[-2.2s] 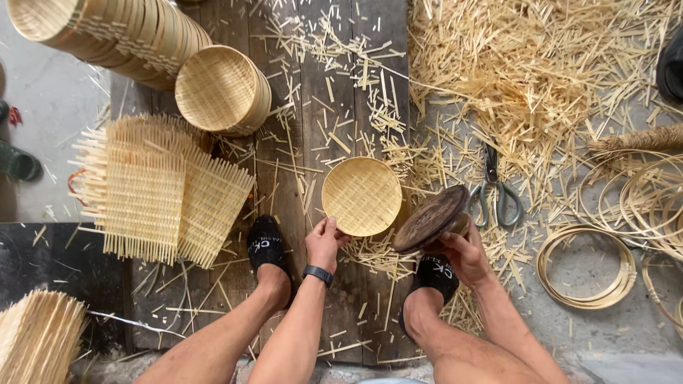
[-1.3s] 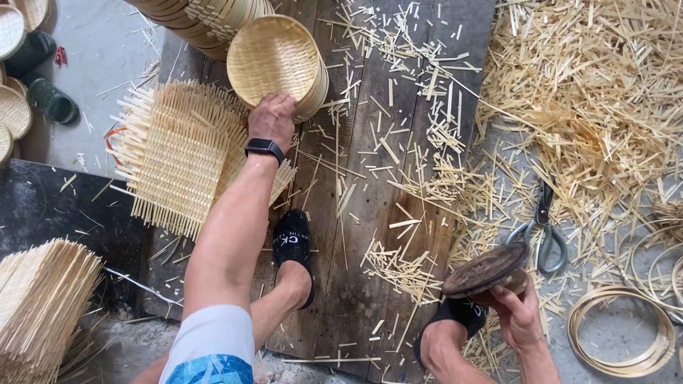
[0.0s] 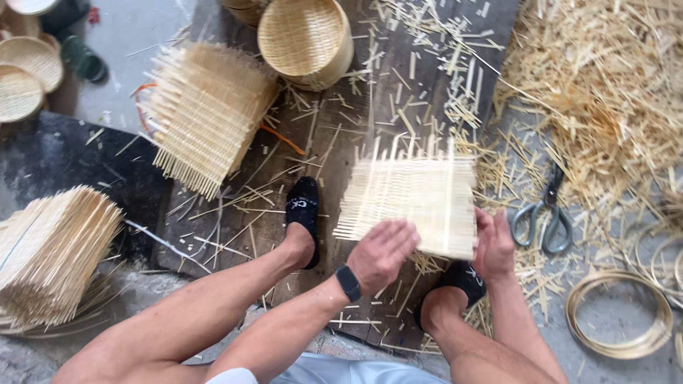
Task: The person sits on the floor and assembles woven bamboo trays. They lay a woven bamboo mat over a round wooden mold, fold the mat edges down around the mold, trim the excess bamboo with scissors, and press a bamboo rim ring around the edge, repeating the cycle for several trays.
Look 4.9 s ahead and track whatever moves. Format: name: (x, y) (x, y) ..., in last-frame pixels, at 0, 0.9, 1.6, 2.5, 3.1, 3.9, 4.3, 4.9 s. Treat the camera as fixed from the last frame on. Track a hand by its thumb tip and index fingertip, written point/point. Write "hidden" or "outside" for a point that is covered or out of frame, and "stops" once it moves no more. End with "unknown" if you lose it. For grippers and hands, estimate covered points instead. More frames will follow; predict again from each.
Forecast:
thin bamboo rim ring: hidden hidden (615, 327) (474, 279) (424, 232) (417, 209) stops
left hand: (391, 245)/(409, 228) (391, 244)/(404, 203) (398, 257)/(421, 224) (450, 180)/(446, 225) (400, 173)/(381, 190) (382, 191)/(376, 183) stops
right hand: (495, 214)/(470, 211) (450, 228)/(456, 219) (658, 343)/(666, 346) (462, 210)/(472, 201) (495, 195)/(501, 229) (463, 206)/(467, 203) (464, 201)/(466, 202) (447, 210)/(460, 198)

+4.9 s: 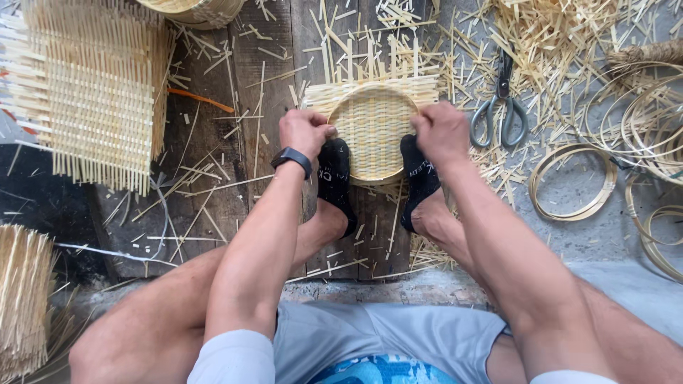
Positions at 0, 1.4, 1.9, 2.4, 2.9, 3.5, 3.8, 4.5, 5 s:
round dark wooden mold: hidden hidden (375, 121) (380, 127) (379, 127) (377, 126) (377, 131) stops
woven bamboo mat: (372, 130) (398, 103) (379, 120) (384, 125) (382, 125) (380, 123) (380, 129) stops
thin bamboo rim ring: (374, 133) (395, 105) (375, 123) (380, 129) (379, 128) (377, 127) (377, 132) stops
large grey-handled scissors: (502, 102) (502, 102) (492, 104) (483, 157) (435, 124) (441, 121) (434, 124) (427, 120) (424, 123)
left hand: (333, 123)/(327, 117) (386, 119)/(378, 104) (399, 139)/(374, 100) (396, 153)/(408, 112) (394, 152)/(380, 100) (396, 153)/(379, 98) (386, 159)/(390, 103) (390, 156)/(373, 98) (395, 154)/(368, 103)
right hand: (401, 124)/(411, 107) (541, 116)/(542, 125) (473, 128)/(505, 110) (463, 169)/(480, 173) (452, 134)/(469, 124) (454, 136)/(469, 129) (451, 136)/(469, 126) (439, 134)/(461, 119) (447, 135)/(463, 120)

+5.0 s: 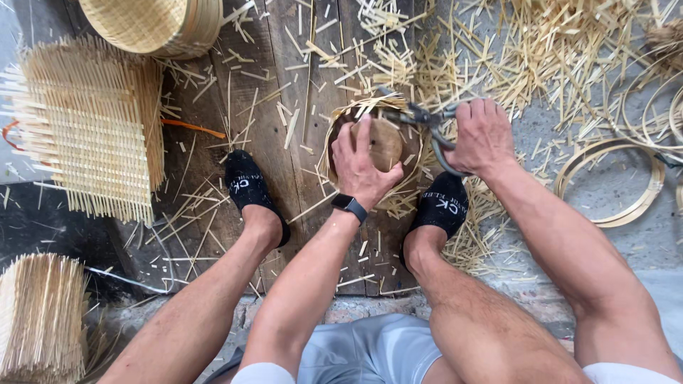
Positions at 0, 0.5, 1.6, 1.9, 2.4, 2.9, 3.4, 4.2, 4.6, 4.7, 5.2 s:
round dark wooden mold: (374, 146) (370, 146) (370, 148) (374, 146) (369, 150) (369, 148) (368, 153) (372, 158) (371, 159) stops
woven bamboo mat: (374, 146) (370, 146) (369, 146) (374, 145) (368, 149) (369, 147) (368, 152) (372, 158) stops
thin bamboo rim ring: (374, 147) (370, 147) (369, 148) (374, 146) (368, 150) (369, 147) (368, 152) (372, 158) stops
large grey-handled scissors: (432, 123) (437, 120) (430, 119) (430, 119) (430, 117) (427, 122) (438, 121) (433, 122) (455, 114) (434, 137) (486, 91)
left hand: (396, 164)/(360, 113) (386, 178)/(383, 120) (374, 188)/(396, 128) (398, 175)/(390, 120) (376, 190)/(400, 138) (397, 168)/(369, 118) (380, 190)/(393, 136) (379, 200)/(399, 147) (392, 190)/(386, 134) (391, 192)/(386, 136) (350, 129)/(335, 120)
right hand: (457, 136)/(475, 118) (457, 123)/(470, 118) (459, 126)/(469, 119) (452, 129)/(472, 113) (445, 145)/(466, 109) (448, 139)/(468, 121) (459, 116)/(480, 123) (464, 126)/(477, 126) (463, 145)/(486, 131) (448, 163)/(473, 140) (479, 129)/(513, 103)

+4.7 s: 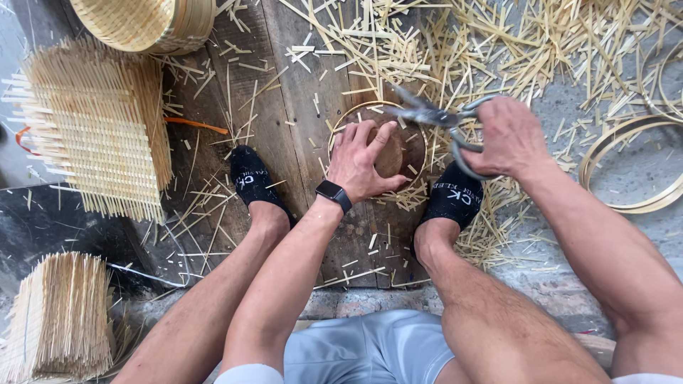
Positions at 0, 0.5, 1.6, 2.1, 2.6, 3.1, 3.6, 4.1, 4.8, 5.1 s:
round dark wooden mold: (378, 148) (375, 152) (387, 146) (382, 130) (404, 135) (473, 127) (477, 126) (479, 130) (392, 99) (404, 102)
woven bamboo mat: (378, 148) (378, 149) (389, 145) (384, 129) (391, 122) (344, 130) (331, 70) outside outside outside
thin bamboo rim ring: (378, 148) (378, 149) (389, 145) (384, 129) (391, 122) (344, 130) (331, 70) outside outside outside
large grey-handled scissors: (446, 121) (503, 66) (513, 55) stops
woven bamboo mat: (96, 146) (96, 146) (96, 146) (96, 146) (96, 146) (96, 146) (96, 146) (96, 146) (87, 135) (91, 150)
left hand: (400, 181)/(392, 122) (355, 116)/(339, 107) (351, 145)/(349, 144) (368, 164)/(371, 164) (363, 143)/(355, 116) (296, 112)/(298, 114) (317, 127)/(335, 109) (158, 6)/outside (149, 138)/(127, 135) (129, 179)/(133, 167)
right hand: (461, 147)/(490, 121) (496, 109)/(534, 78) (433, 144)/(438, 145) (421, 154)/(425, 156) (396, 148)/(419, 123) (514, 146)/(484, 113) (519, 146)/(495, 110) (527, 146)/(507, 132) (439, 100)/(425, 102) (446, 117)/(441, 117)

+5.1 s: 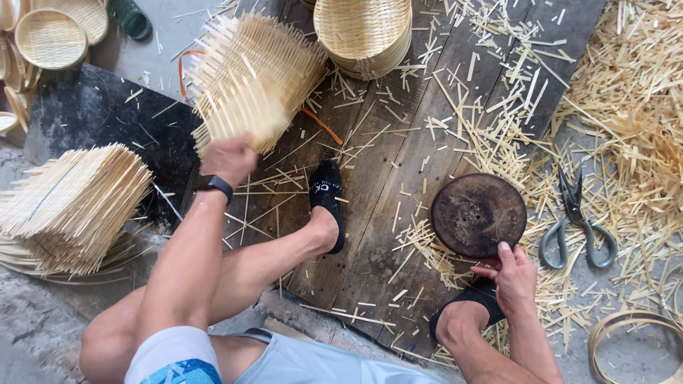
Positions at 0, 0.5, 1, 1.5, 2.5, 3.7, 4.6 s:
woven bamboo mat: (362, 16) (362, 16) (367, 24) (408, 5) (413, 27) stops
thin bamboo rim ring: (362, 16) (362, 16) (367, 24) (408, 5) (413, 27) stops
woven bamboo mat: (240, 112) (476, 226) (474, 226) (473, 232) (455, 214) (465, 219) (465, 219)
thin bamboo rim ring: hidden hidden hidden hidden hidden (641, 381) (558, 311)
short stack of bamboo trays: (364, 34) (364, 34) (375, 36) (412, 17) (422, 58) stops
left hand: (245, 147)/(253, 140) (455, 266)/(485, 263) (369, 102)/(341, 63) (383, 72)/(369, 28) (407, 199)/(386, 176) (405, 263)/(407, 265) (546, 238)/(548, 247)
right hand: (504, 245)/(497, 243) (518, 243)/(520, 231) (504, 248)/(514, 242) (506, 253)/(516, 245) (480, 232)/(490, 229) (585, 334)/(620, 355) (569, 383)/(598, 361)

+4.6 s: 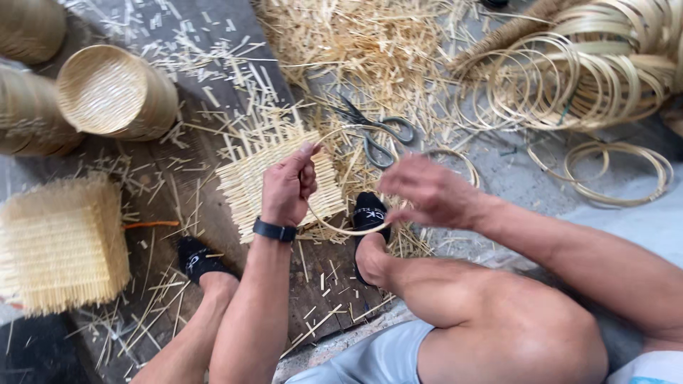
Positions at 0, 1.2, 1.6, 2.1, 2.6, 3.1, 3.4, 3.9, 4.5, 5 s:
woven bamboo mat: (275, 183) (275, 183) (275, 183) (275, 183) (275, 183) (275, 183) (275, 183) (280, 170) (282, 178) (283, 180)
thin bamboo rim ring: (350, 180) (281, 183) (301, 206) (287, 181) (288, 179) (290, 179) (291, 179) (291, 177) (289, 182) (288, 184)
left hand: (306, 146)/(319, 149) (206, 175)/(226, 181) (257, 171)/(250, 194) (248, 180)/(242, 174) (252, 185)/(243, 178) (254, 184)/(248, 180) (255, 186)/(249, 182) (273, 143)/(274, 136) (273, 143)/(275, 144) (287, 161)/(271, 148)
right hand: (388, 213)/(382, 186) (330, 122)/(317, 143) (312, 150)/(341, 168) (319, 163)/(324, 156) (324, 163)/(324, 156) (321, 160)/(323, 152) (323, 161)/(325, 156) (283, 230)/(268, 183) (280, 142)/(279, 140) (322, 100)/(326, 109)

